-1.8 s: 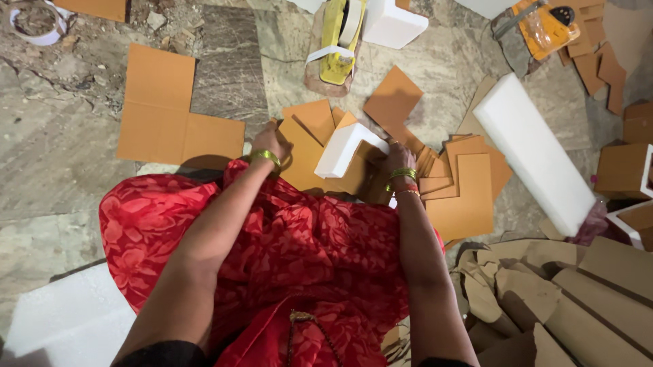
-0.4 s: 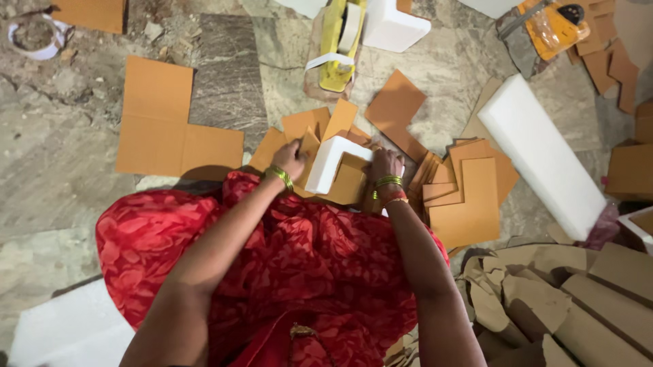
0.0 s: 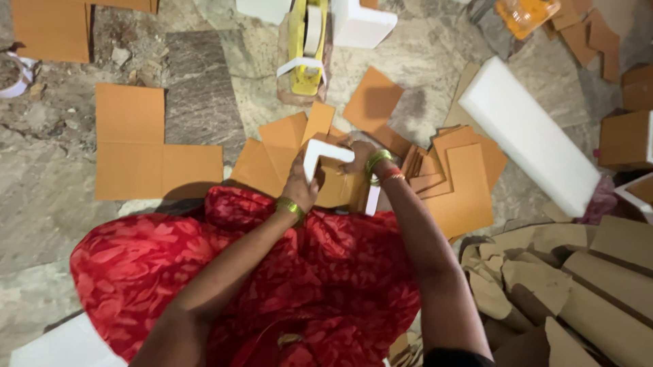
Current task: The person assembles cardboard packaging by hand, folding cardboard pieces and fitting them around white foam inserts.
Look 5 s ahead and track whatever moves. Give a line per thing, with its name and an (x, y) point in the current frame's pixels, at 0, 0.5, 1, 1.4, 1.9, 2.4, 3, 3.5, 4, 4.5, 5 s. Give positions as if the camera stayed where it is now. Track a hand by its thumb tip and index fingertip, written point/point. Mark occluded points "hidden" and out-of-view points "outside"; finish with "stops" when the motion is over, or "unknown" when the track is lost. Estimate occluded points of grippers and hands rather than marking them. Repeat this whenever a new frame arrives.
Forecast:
white foam insert with cardboard lining: (337, 175) (336, 172) (341, 172) (341, 169) (327, 162) (327, 151) (326, 149) (327, 146) (331, 147) (324, 149) (322, 160)
brown cardboard outer wrap: (321, 138) (324, 132) hidden hidden hidden (321, 117) (321, 114) (329, 118) (330, 118) hidden hidden
left hand: (314, 181)/(297, 152) (313, 178)/(295, 150) (319, 171)/(301, 135) (318, 162)/(310, 127) (310, 150)/(305, 117) (304, 140)/(290, 106) (301, 144)/(286, 103) (300, 143)/(287, 107) (299, 145)/(289, 108) (303, 143)/(286, 109) (301, 156)/(289, 118)
right hand: (345, 169)/(350, 156) (325, 111)/(327, 110) (327, 145)/(325, 137) (329, 152)/(334, 121) (313, 143)/(322, 127) (317, 124)/(315, 108) (319, 60)/(321, 69) (336, 151)/(326, 152) (316, 141)/(317, 142) (328, 145)/(323, 148) (318, 84)/(315, 86)

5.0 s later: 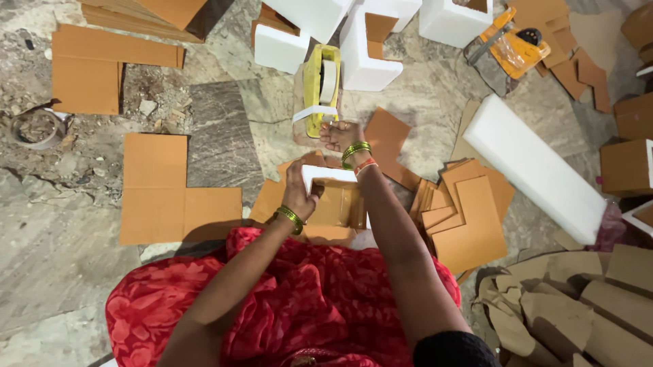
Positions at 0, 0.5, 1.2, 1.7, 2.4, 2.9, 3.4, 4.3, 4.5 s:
white foam insert with cardboard lining: (334, 196) (336, 198) (341, 202) (341, 193) (332, 200) (333, 203) (337, 203) (337, 207) (335, 211)
left hand: (313, 193)/(300, 159) (312, 194)/(304, 162) (321, 189)/(318, 158) (313, 186)/(313, 165) (314, 173)/(321, 155) (316, 177)/(326, 159) (324, 179)/(322, 161) (322, 181)/(310, 165) (319, 186)/(314, 161)
right hand: (325, 125)/(323, 126) (332, 158)/(336, 154) (329, 185)/(335, 174) (336, 172)/(352, 162) (333, 109)/(338, 114) (326, 192)/(324, 193) (318, 186)/(322, 188) (327, 158)/(329, 157) (330, 158)/(331, 157)

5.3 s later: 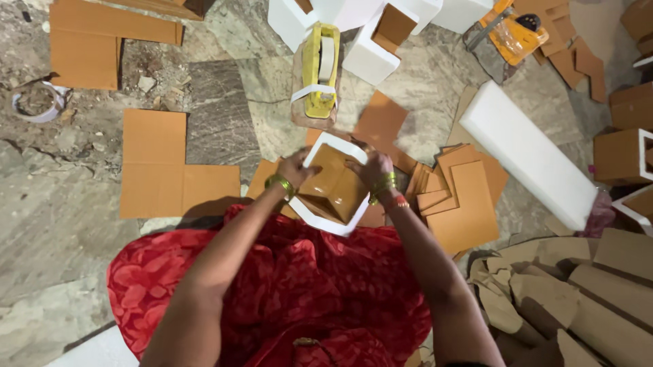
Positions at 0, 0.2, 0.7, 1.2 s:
white foam insert with cardboard lining: (331, 183) (322, 185) (311, 180) (311, 177)
brown cardboard outer wrap: hidden (357, 172) (342, 157) (328, 141)
right hand: (344, 166)/(359, 150) (344, 193)/(353, 158) (331, 163)/(331, 146) (330, 90)/(331, 97)

